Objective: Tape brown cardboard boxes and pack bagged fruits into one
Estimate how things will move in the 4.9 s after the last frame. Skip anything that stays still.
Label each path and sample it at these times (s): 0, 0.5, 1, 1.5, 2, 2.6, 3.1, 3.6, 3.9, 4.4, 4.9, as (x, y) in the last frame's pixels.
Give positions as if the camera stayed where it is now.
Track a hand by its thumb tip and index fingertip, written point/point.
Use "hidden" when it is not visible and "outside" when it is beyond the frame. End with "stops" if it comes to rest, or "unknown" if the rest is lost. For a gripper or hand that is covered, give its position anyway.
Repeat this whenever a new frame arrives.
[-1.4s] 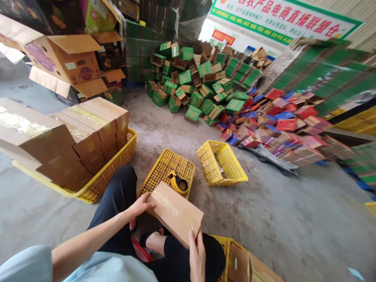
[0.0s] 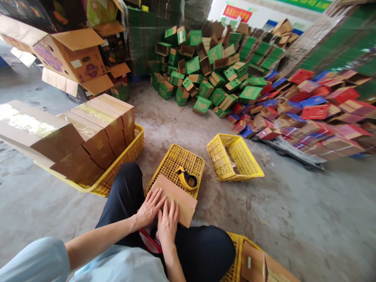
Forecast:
left hand: (156, 209)/(166, 197) (154, 215)/(166, 199) (163, 218)/(174, 206) (161, 204)/(165, 192) (161, 197)/(166, 188) (160, 196)/(162, 184) (162, 196)/(161, 180) (171, 212)/(175, 197) (171, 212)/(176, 199) (162, 200)/(162, 184) (159, 210)/(169, 199)
right hand: (160, 210)/(166, 200) (172, 223)/(178, 212) (170, 218)/(172, 208) (171, 211)/(177, 202) (164, 202)/(165, 191) (186, 216)/(193, 208) (188, 218)/(195, 211) (187, 218)/(195, 210) (187, 218)/(194, 209) (174, 224)/(184, 214) (163, 212)/(167, 200)

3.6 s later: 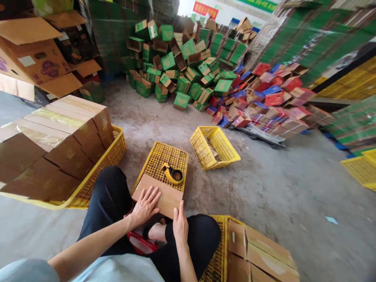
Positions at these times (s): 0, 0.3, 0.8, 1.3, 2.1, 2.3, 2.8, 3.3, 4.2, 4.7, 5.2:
small taped brown cardboard box: (159, 197) (158, 197) (162, 197) (160, 197) (159, 196) (160, 196) (156, 198) (153, 203) (160, 198) (160, 196) (154, 186)
left hand: (159, 207)/(161, 193) (159, 208)/(163, 194) (148, 198)/(147, 183) (147, 208)/(156, 196) (150, 209)/(158, 196) (148, 203)/(152, 190) (160, 216)/(168, 203) unknown
right hand: (175, 210)/(182, 201) (174, 210)/(181, 200) (162, 219)/(171, 207) (150, 209)/(154, 197) (153, 209)/(157, 198) (163, 212)/(168, 202) (170, 220)/(176, 207) (162, 225)/(176, 214) (145, 204)/(149, 193) (170, 208)/(179, 199) (167, 198)/(172, 194)

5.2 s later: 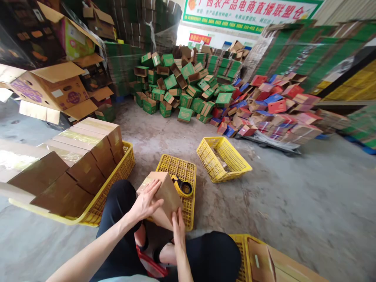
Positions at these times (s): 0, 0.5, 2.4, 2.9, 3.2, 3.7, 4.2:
small taped brown cardboard box: (162, 200) (171, 211) (177, 215) (181, 225) (170, 214) stops
left hand: (160, 200)/(160, 182) (186, 243)/(188, 217) (158, 204)/(167, 204) unknown

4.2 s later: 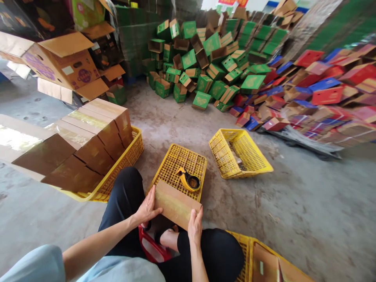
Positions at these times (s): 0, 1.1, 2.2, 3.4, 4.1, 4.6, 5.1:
left hand: (163, 208)/(155, 185) (161, 216)/(170, 196) (153, 216)/(159, 196) (154, 220)/(160, 198) (150, 206)/(153, 190) (152, 209)/(156, 192) (164, 196)/(157, 180)
right hand: (194, 209)/(201, 206) (175, 219)/(182, 208) (176, 224)/(185, 215) (170, 212)/(176, 203) (153, 200)/(154, 190) (184, 218)/(190, 208) (194, 212)/(199, 210)

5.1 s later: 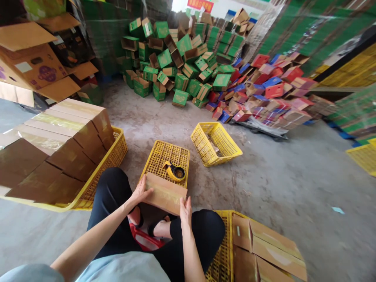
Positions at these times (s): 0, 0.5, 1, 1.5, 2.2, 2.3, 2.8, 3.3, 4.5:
right hand: (182, 197)/(186, 194) (183, 197)/(188, 194) (182, 203)/(181, 201) (177, 209)/(184, 202) (161, 208)/(163, 198) (167, 210)/(170, 200) (154, 204)/(158, 193) (167, 202)/(171, 193) (173, 207)/(180, 200)

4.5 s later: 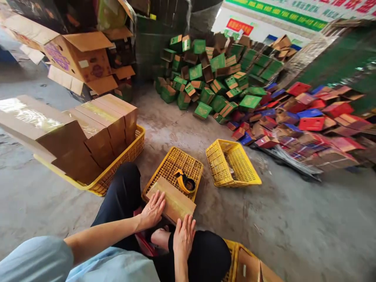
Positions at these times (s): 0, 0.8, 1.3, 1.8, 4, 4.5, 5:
small taped brown cardboard box: (170, 203) (174, 202) (170, 202) (169, 206) (182, 208) (183, 206) (183, 204)
left hand: (161, 218)/(166, 200) (161, 194)/(157, 180) (162, 182)/(159, 187) (161, 183)/(159, 188) (182, 223)/(188, 208) (181, 212)/(182, 190) (177, 226)/(186, 197)

